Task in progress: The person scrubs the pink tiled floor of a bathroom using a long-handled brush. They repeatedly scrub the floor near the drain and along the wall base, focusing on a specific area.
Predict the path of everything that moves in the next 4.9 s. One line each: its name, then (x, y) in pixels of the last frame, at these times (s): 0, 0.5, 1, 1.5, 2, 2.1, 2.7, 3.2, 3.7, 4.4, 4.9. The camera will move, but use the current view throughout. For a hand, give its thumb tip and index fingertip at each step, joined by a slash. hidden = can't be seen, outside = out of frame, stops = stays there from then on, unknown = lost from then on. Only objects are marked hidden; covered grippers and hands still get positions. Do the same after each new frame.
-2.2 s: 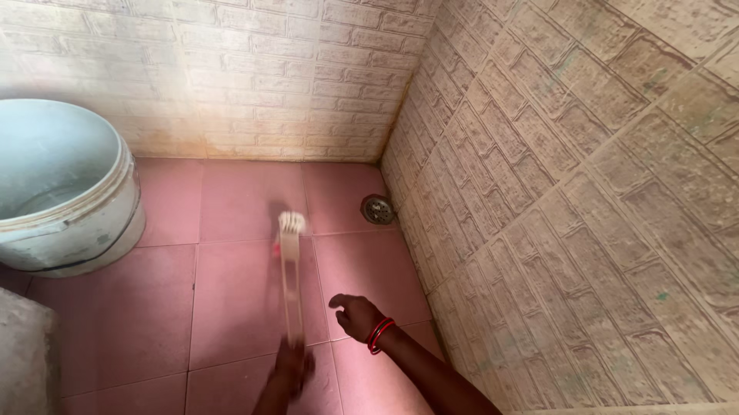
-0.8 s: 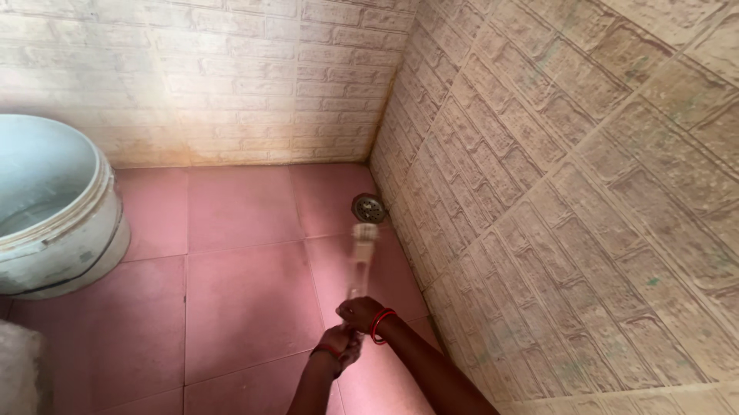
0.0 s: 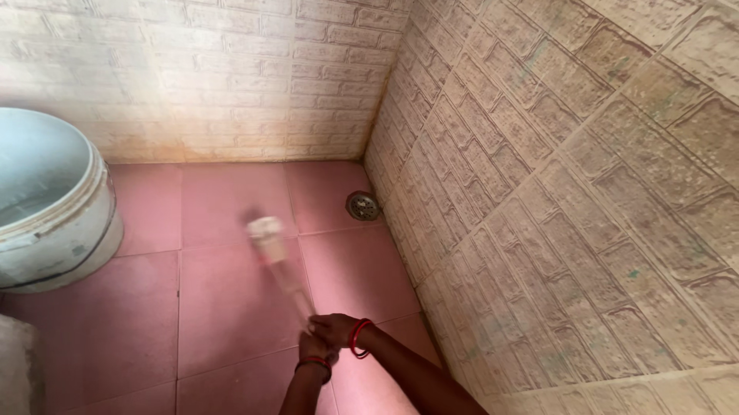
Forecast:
long-handled scrub brush with white and pink bristles: (286, 274) (327, 285) (337, 285) (369, 300) (315, 300) (348, 297) (282, 300) (274, 297) (286, 312) (293, 287) (306, 249)
left hand: (324, 328)/(329, 331) (337, 338)/(341, 343) (344, 347)/(347, 352) (378, 357)/(385, 356) (346, 350)/(363, 355) (360, 348)/(376, 353) (338, 293)/(350, 302) (295, 301)/(310, 310) (310, 341)/(307, 332) (300, 331)/(304, 313) (334, 267)/(326, 259)
right hand: (312, 328)/(310, 320) (320, 343)/(325, 340) (336, 349)/(339, 345) (372, 352)/(370, 349) (332, 359)/(333, 355) (352, 346)/(354, 343) (325, 284)/(313, 301) (281, 320)/(286, 299) (291, 334)/(302, 327) (284, 339)/(290, 310) (327, 257)/(331, 255)

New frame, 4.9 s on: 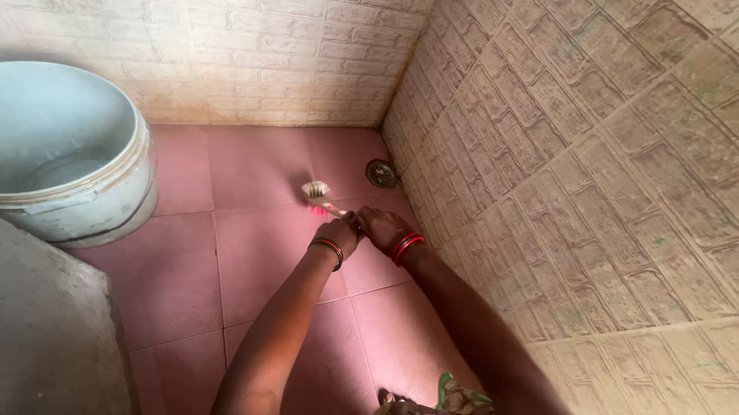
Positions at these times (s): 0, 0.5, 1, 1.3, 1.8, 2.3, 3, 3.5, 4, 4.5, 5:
long-handled scrub brush with white and pink bristles: (337, 212) (326, 201) (325, 195) (319, 195) (285, 196) (310, 196) (297, 203) (341, 215) (324, 220) (263, 218) (257, 204)
left hand: (362, 230)/(353, 223) (341, 224)/(342, 216) (344, 220)/(342, 205) (343, 222)/(339, 207) (322, 232)/(314, 218) (322, 236)/(320, 215) (302, 241)/(307, 225) (314, 256)/(333, 234) (310, 256)/(326, 242) (287, 254)/(296, 243) (279, 245)/(285, 232)
right hand: (360, 221)/(362, 219) (343, 212)/(345, 208) (337, 206)/(341, 205) (341, 211)/(348, 216) (315, 221)/(315, 222) (317, 228)/(322, 233) (308, 242)/(310, 238) (325, 255)/(331, 242) (322, 264)/(320, 251) (303, 261)/(299, 240) (296, 250)/(291, 241)

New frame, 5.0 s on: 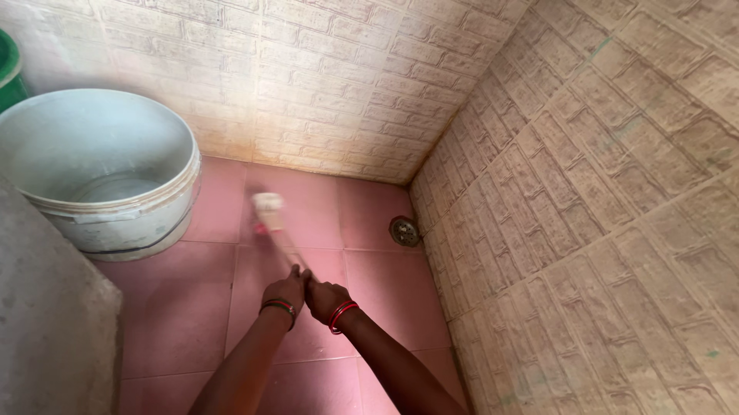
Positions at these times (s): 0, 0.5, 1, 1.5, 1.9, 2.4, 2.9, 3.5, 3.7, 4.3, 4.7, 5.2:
long-handled scrub brush with white and pink bristles: (286, 247) (341, 253) (348, 261) (292, 242) (320, 250) (355, 275) (317, 247) (293, 228) (348, 267) (342, 259) (280, 222) (339, 258)
left hand: (299, 290)/(307, 278) (326, 296)/(341, 277) (352, 305)/(361, 296) (306, 287)/(312, 281) (324, 292)/(332, 287) (347, 322)/(351, 317) (326, 298)/(331, 294) (309, 272)/(314, 267) (340, 310)/(349, 306) (338, 303)/(347, 294) (296, 265)/(303, 256) (334, 297)/(341, 294)
right hand: (316, 300)/(313, 289) (340, 304)/(340, 296) (351, 318)/(352, 305) (316, 304)/(310, 297) (318, 310)/(315, 306) (341, 339)/(343, 330) (323, 313)/(322, 307) (310, 285)/(309, 277) (333, 329)/(334, 319) (332, 315)/(332, 308) (299, 281)/(298, 279) (323, 316)/(321, 313)

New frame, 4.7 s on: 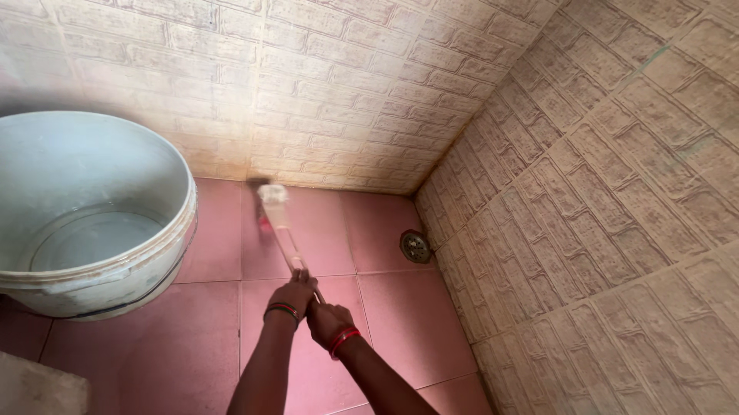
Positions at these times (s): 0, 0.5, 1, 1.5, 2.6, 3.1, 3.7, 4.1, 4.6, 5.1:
long-handled scrub brush with white and pink bristles: (289, 249) (356, 283) (378, 295) (328, 253) (372, 253) (376, 281) (378, 282) (361, 245) (343, 245) (353, 267)
left hand: (309, 294)/(315, 283) (353, 327)/(359, 321) (372, 351)/(380, 343) (349, 295)/(351, 291) (383, 297)/(389, 276) (405, 333)/(412, 317) (399, 326)/(404, 301) (377, 286)/(381, 272) (349, 288)/(349, 266) (366, 314)/(367, 315)
right hand: (318, 318)/(315, 315) (346, 354)/(343, 350) (372, 369)/(372, 357) (357, 323)/(354, 315) (393, 302)/(391, 295) (418, 339)/(415, 333) (426, 342)/(418, 320) (388, 292)/(381, 288) (360, 301)/(354, 294) (370, 330)/(367, 323)

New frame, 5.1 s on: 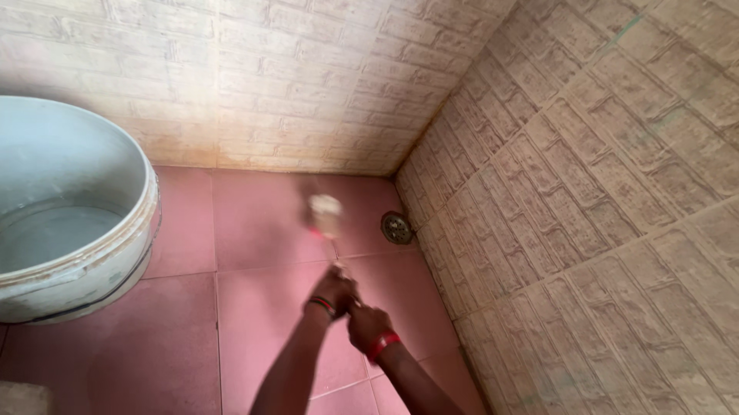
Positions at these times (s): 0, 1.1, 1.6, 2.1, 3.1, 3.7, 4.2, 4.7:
long-handled scrub brush with white and pink bristles: (335, 256) (365, 278) (307, 252) (307, 258) (355, 277) (335, 265) (278, 246) (308, 249)
left hand: (349, 302)/(351, 303) (372, 330)/(377, 322) (336, 300)/(338, 291) (330, 303)/(331, 296) (363, 331)/(366, 323) (349, 318)/(350, 313) (302, 292)/(305, 278) (331, 300)/(335, 291)
right hand: (354, 318)/(350, 311) (372, 347)/(370, 336) (335, 319)/(333, 306) (342, 327)/(334, 312) (359, 342)/(363, 332) (354, 334)/(350, 322) (314, 312)/(311, 302) (327, 317)/(322, 307)

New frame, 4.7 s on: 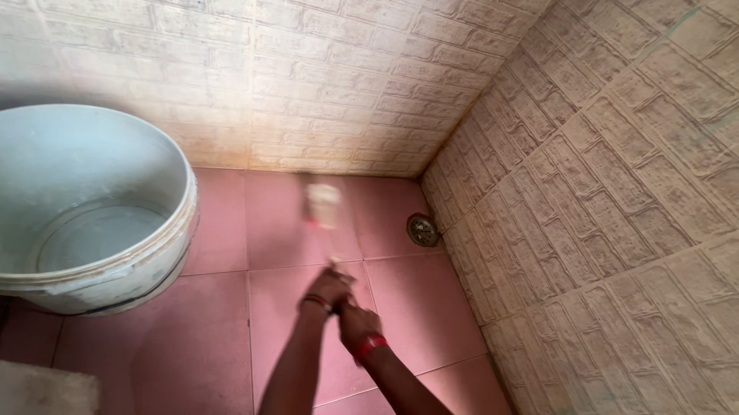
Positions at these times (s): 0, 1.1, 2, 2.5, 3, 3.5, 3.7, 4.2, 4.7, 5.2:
long-handled scrub brush with white and pink bristles: (330, 249) (378, 264) (353, 232) (360, 229) (365, 227) (368, 225) (400, 240) (404, 239) (393, 239) (403, 265)
left hand: (353, 300)/(357, 291) (389, 309)/(397, 297) (367, 280)/(378, 268) (374, 274)/(384, 264) (377, 271)/(388, 260) (377, 274)/(389, 261) (395, 281)/(408, 275) (396, 277)/(411, 271) (387, 281)/(401, 271) (397, 305)/(409, 301)
right hand: (348, 318)/(344, 308) (381, 324)/(377, 314) (373, 294)/(373, 279) (380, 285)/(379, 275) (382, 279)/(385, 272) (381, 279)/(384, 268) (395, 290)/(397, 285) (396, 287)/(397, 282) (389, 290)/(389, 283) (392, 327)/(391, 313)

